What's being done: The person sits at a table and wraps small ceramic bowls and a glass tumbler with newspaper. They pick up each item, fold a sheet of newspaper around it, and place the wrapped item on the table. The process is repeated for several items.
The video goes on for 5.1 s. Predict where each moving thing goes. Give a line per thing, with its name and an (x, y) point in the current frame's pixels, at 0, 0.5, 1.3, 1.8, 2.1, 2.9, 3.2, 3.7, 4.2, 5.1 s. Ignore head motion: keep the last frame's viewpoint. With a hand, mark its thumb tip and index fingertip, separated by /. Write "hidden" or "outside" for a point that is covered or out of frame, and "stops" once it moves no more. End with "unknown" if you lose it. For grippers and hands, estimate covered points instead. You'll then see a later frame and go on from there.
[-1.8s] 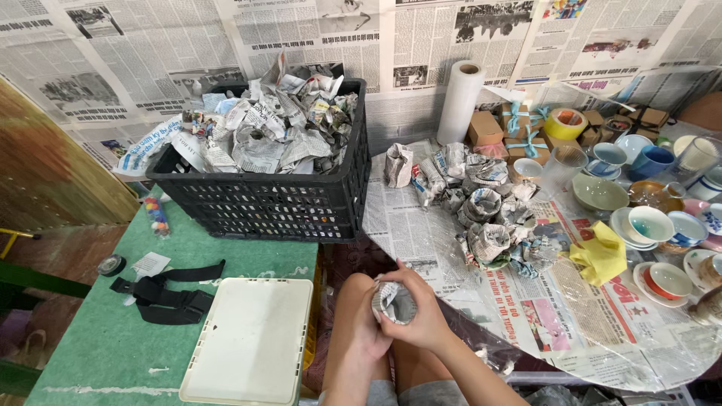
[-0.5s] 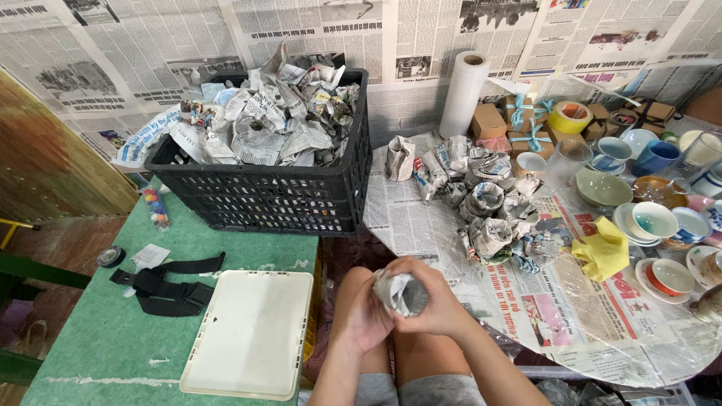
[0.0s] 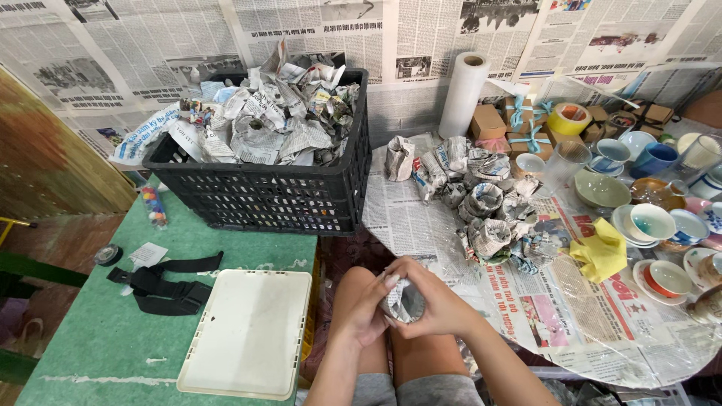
newspaper-wrapped glass tumbler: (403, 300) (397, 293) (408, 281) (405, 274) (428, 242) (414, 250) (410, 255) (415, 248) (432, 240) (517, 241)
left hand: (389, 278)/(402, 268) (369, 279)/(395, 270) (399, 281)/(407, 270) (395, 274)/(411, 274) (389, 252)/(406, 250) (423, 276)/(409, 233) (425, 279)/(407, 234) (421, 276)/(409, 233) (420, 251)/(414, 226) (491, 239)/(490, 223)
right hand: (396, 324)/(391, 281) (380, 314)/(387, 268) (400, 306)/(405, 261) (401, 297)/(402, 253) (422, 257)/(426, 232) (421, 254)/(411, 246) (415, 254)/(409, 246) (419, 247)/(411, 237) (435, 246)/(432, 238) (519, 250)/(525, 244)

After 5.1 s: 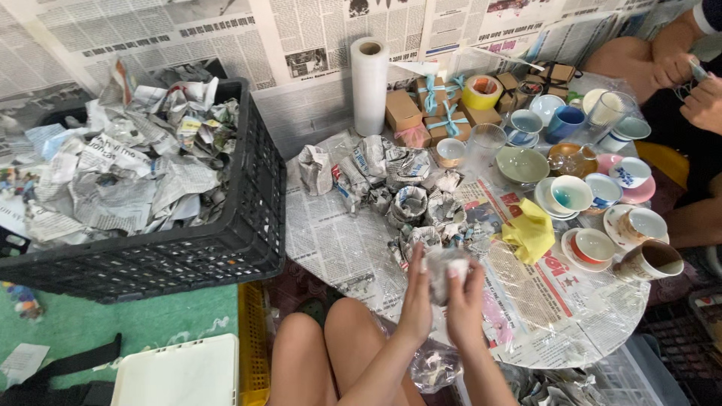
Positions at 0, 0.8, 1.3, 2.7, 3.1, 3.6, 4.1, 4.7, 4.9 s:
newspaper-wrapped glass tumbler: (447, 274) (471, 198) (473, 242) stops
small white bowl with turquoise center: (571, 194) (571, 194) (571, 194) (533, 211) (394, 255) (369, 246) (355, 247) (349, 243) (349, 243)
left hand: (421, 269)/(420, 245) (410, 259)/(397, 244) (416, 260)/(400, 243) (471, 288)/(466, 266) (370, 276)/(364, 257) (352, 271)/(347, 258) (259, 275)/(263, 259) (154, 231)/(145, 215) (166, 221)/(161, 212)
right hand: (454, 271)/(460, 259) (462, 194)/(480, 191) (478, 203)/(484, 197) (520, 237)/(532, 232) (395, 285)/(399, 276) (370, 269)/(371, 261) (336, 267)/(340, 243) (185, 205)/(186, 194) (191, 200)/(206, 197)

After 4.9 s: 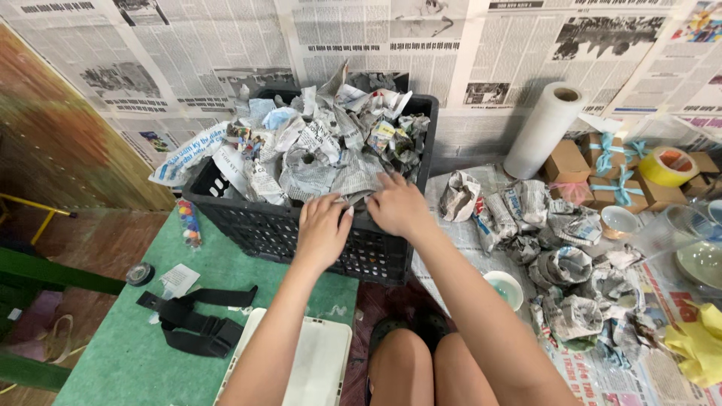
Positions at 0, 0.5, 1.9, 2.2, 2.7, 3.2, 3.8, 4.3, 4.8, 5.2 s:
left hand: (350, 213)/(344, 203) (343, 213)/(335, 194) (305, 185)/(300, 175) (264, 185)/(216, 171) (334, 198)/(332, 193) (325, 200)/(318, 181) (307, 202)/(305, 183) (348, 206)/(354, 195) (260, 168)/(238, 145) (298, 185)/(281, 147)
right hand: (369, 199)/(377, 199) (374, 187)/(385, 164) (371, 209)/(384, 194) (356, 191)/(367, 186) (351, 196)/(364, 142) (400, 170)/(417, 142) (356, 218)/(371, 187) (355, 195)/(347, 154) (358, 213)/(358, 203) (350, 181)/(357, 167)

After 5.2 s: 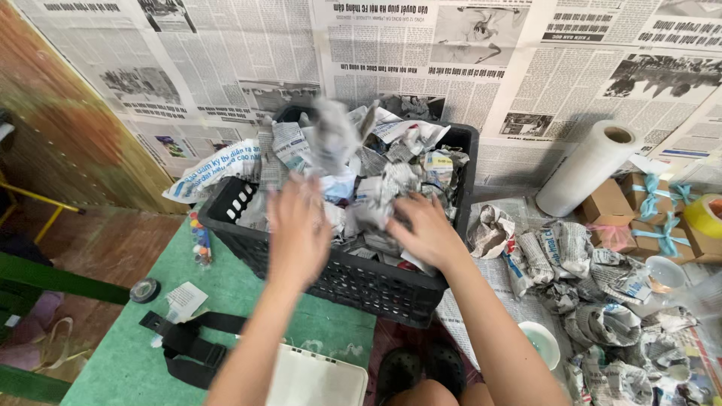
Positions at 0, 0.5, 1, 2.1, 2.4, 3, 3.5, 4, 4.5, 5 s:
small white bowl with turquoise center: (537, 345) (537, 345) (537, 345) (537, 345) (537, 345) (537, 345) (537, 345) (546, 346) outside outside
newspaper sheet with red and blue print: (378, 203) (415, 255) (475, 338) outside outside outside outside outside outside outside
left hand: (328, 223)/(313, 183) (421, 356)/(410, 322) (440, 390)/(418, 353) outside outside outside outside outside outside outside
right hand: (386, 223)/(393, 206) (450, 287)/(453, 252) (499, 370)/(502, 350) outside outside outside (549, 374)/(522, 381) (554, 353)/(537, 365) outside outside

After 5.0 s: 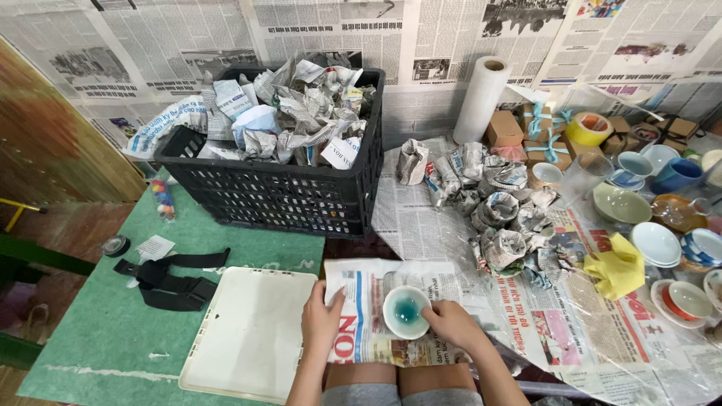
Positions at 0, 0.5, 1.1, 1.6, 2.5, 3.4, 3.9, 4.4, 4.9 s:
small white bowl with turquoise center: (407, 312) (393, 307) (394, 311) (394, 310) hidden hidden hidden hidden hidden
newspaper sheet with red and blue print: (393, 312) (395, 309) (403, 308) (402, 307) (394, 296) stops
left hand: (343, 291)/(333, 288) (370, 286)/(370, 285) (402, 304)/(395, 298) (403, 344)/(395, 309) (383, 349)/(383, 314) (382, 326)/(384, 311) (393, 321)/(389, 309) (391, 319)/(386, 315) (394, 333)/(389, 316)
right hand: (425, 311)/(432, 321) (407, 302)/(412, 310) (411, 304)/(413, 305) (414, 301)/(418, 301) (428, 308)/(415, 292) (406, 322)/(406, 313) (400, 308)/(406, 304) (406, 328)/(401, 318) (401, 320)/(400, 315)

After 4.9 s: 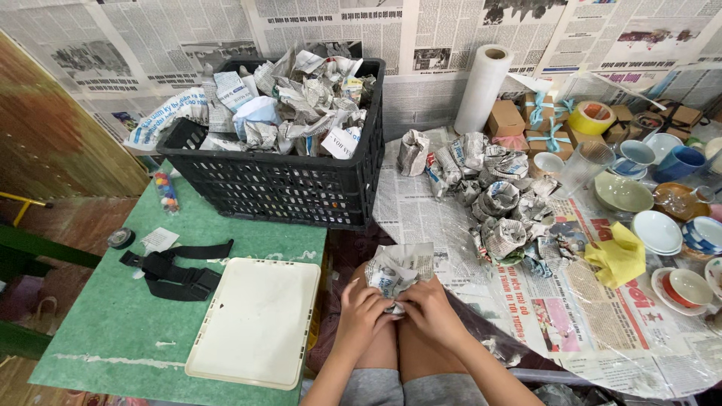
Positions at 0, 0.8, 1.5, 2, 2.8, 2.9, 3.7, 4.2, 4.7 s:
left hand: (395, 318)/(391, 301) (394, 316)/(391, 309) (392, 309)/(369, 276) (400, 274)/(389, 249) (386, 253)/(382, 249) (388, 250)/(387, 249) (387, 256)/(388, 254) (373, 262)/(355, 248) (384, 284)/(401, 265)
right hand: (402, 305)/(401, 300) (404, 319)/(404, 306) (405, 322)/(403, 313) (409, 323)/(404, 316) stops

